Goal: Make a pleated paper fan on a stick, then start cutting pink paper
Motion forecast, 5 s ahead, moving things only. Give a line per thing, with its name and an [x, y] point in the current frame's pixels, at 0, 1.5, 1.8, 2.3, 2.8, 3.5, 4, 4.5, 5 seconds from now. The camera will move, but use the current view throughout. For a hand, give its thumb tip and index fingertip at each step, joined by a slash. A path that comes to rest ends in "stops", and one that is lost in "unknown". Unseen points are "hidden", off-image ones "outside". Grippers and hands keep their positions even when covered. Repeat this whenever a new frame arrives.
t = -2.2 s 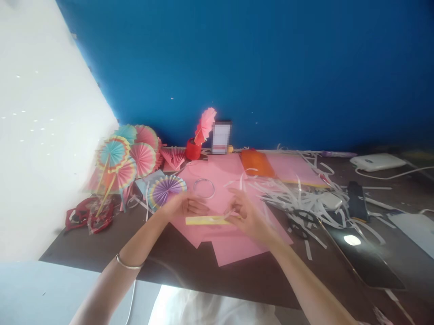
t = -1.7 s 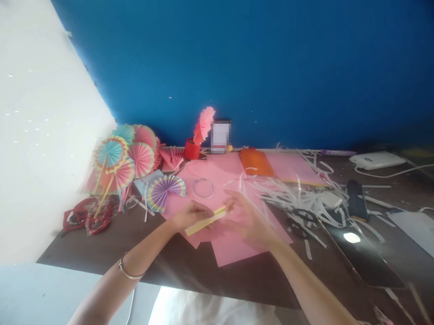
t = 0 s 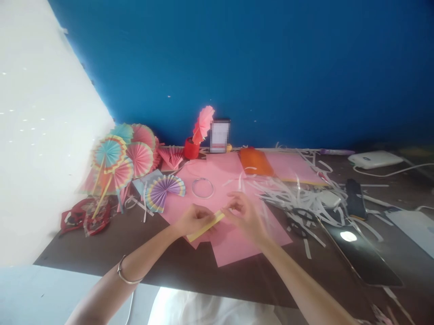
yellow paper strip: [205, 227] [202, 229] [203, 231] [220, 209] [228, 196] [221, 207] [217, 208] [222, 208] [227, 205]
left hand: [219, 216]/[218, 224] [220, 214]/[219, 220] [218, 214]/[218, 222] [216, 213]/[217, 218] [207, 201]/[207, 206] [209, 202]/[211, 207] [212, 208]/[214, 210] [211, 215]/[219, 215] [210, 217]/[218, 219]
right hand: [224, 208]/[226, 197] [219, 206]/[219, 211] [224, 203]/[219, 202] [236, 195]/[238, 208] [255, 185]/[249, 196] [231, 201]/[230, 212] [224, 211]/[216, 208] [224, 215]/[211, 210] [222, 218]/[211, 212]

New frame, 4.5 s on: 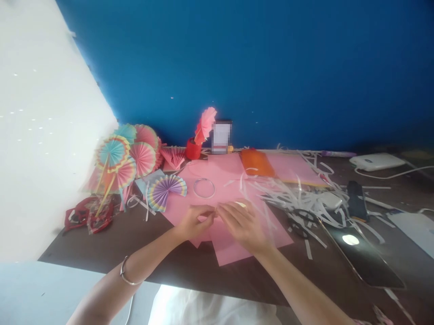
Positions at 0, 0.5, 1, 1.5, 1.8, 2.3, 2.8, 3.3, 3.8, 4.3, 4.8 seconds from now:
yellow paper strip: [224, 208] [228, 205] [222, 207] [223, 192] [222, 192] [222, 202] [217, 206] [214, 204] [213, 203] [214, 204] [227, 215]
white tape backing strip: hidden hidden [229, 205] [256, 185] [275, 185] hidden hidden hidden hidden hidden hidden
left hand: [213, 214]/[220, 214] [212, 216]/[219, 219] [214, 210]/[217, 209] [203, 196]/[204, 196] [202, 195]/[203, 196] [208, 201]/[209, 203] [213, 206]/[214, 207] [212, 203]/[214, 203] [208, 200]/[211, 203] stops
right hand: [225, 215]/[212, 209] [224, 217]/[212, 211] [232, 203]/[229, 204] [273, 184]/[270, 183] [295, 184]/[293, 183] [238, 200]/[229, 199] [229, 205]/[224, 209] [227, 212]/[218, 210] [225, 211]/[219, 211] [225, 212]/[216, 211] [222, 211]/[224, 219]

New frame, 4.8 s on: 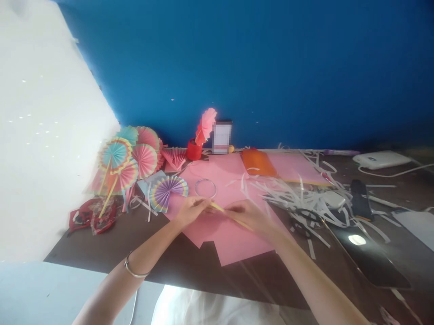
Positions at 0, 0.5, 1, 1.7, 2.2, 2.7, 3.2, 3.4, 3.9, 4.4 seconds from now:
yellow paper strip: [229, 215] [227, 215] [228, 218] [229, 221] [226, 218] [221, 214] [217, 209] [217, 208] [213, 200] [207, 199]
left hand: [211, 199]/[215, 202] [212, 201]/[215, 203] [214, 204]/[216, 204] [213, 203]/[216, 204] [211, 199]/[212, 202] [212, 200]/[215, 205] [206, 196]/[211, 200] [205, 194]/[208, 199] [198, 188]/[204, 195] [202, 192]/[206, 195]

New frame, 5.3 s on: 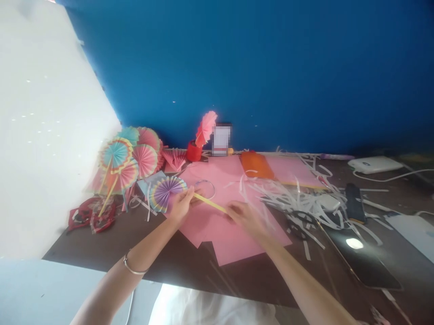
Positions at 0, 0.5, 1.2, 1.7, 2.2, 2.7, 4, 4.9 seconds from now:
yellow paper strip: [210, 203] [212, 207] [212, 205] [216, 194] [223, 187] [216, 190] [215, 179] [215, 179]
light blue paper sheet: [149, 184] [149, 184] [149, 184] [149, 184] [149, 184] [149, 184] [153, 181] [152, 152]
left hand: [194, 187]/[201, 188] [210, 205]/[207, 196] [206, 200]/[209, 196] [196, 188]/[202, 188] [200, 203]/[206, 199] [200, 204]/[207, 203] [147, 184]/[145, 183] [145, 171]/[141, 168]
right hand: [223, 208]/[226, 217] [218, 212]/[216, 217] [230, 207]/[232, 217] [239, 197]/[240, 206] [239, 199]/[234, 195] [231, 206]/[224, 207] [228, 209]/[224, 194] [228, 211]/[225, 191]

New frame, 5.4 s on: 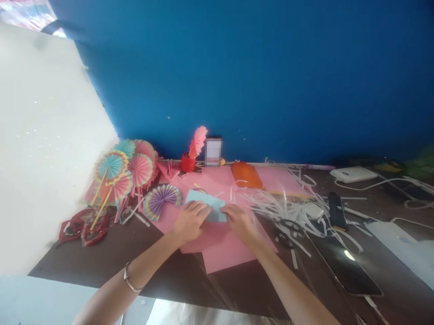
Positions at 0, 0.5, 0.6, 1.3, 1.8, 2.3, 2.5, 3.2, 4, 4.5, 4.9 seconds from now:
light blue paper sheet: [207, 205] [227, 199] [229, 196] [205, 211] [205, 208] [206, 208] [206, 207] [211, 208] [215, 198] [215, 206] [210, 202]
thin tape roll ring: [197, 198] [199, 197] [199, 196] [207, 179] stops
left hand: [201, 220]/[212, 211] [192, 208]/[201, 207] [192, 206]/[202, 205] [198, 211]/[200, 200] [196, 223]/[201, 224] [194, 218]/[194, 220] [194, 217]/[194, 219] [198, 217]/[198, 209] [194, 207]/[195, 205] [195, 212]/[197, 213] [195, 209]/[193, 212]
right hand: [231, 216]/[218, 214] [244, 198]/[243, 198] [245, 197]/[243, 199] [228, 216]/[218, 216] [222, 222]/[219, 226] [216, 225]/[217, 223] [216, 222]/[215, 224] [226, 208]/[227, 211] [233, 210]/[234, 194] [227, 212]/[226, 211] [229, 206]/[228, 202]

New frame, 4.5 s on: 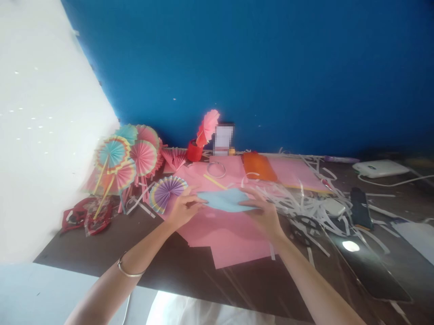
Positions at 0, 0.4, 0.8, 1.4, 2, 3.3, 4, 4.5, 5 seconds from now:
left hand: [204, 205]/[206, 206] [205, 202]/[201, 205] [205, 200]/[196, 194] [204, 199]/[195, 194] [204, 200]/[195, 194] [207, 201]/[207, 194] [211, 204]/[210, 198] [209, 202]/[208, 197] [206, 200]/[204, 195]
right hand: [240, 207]/[238, 205] [243, 200]/[240, 196] [242, 199]/[244, 196] [243, 200]/[243, 196] [243, 200]/[242, 195] [237, 201]/[234, 191] [232, 203]/[232, 197] [237, 199]/[234, 197] [241, 198]/[239, 196]

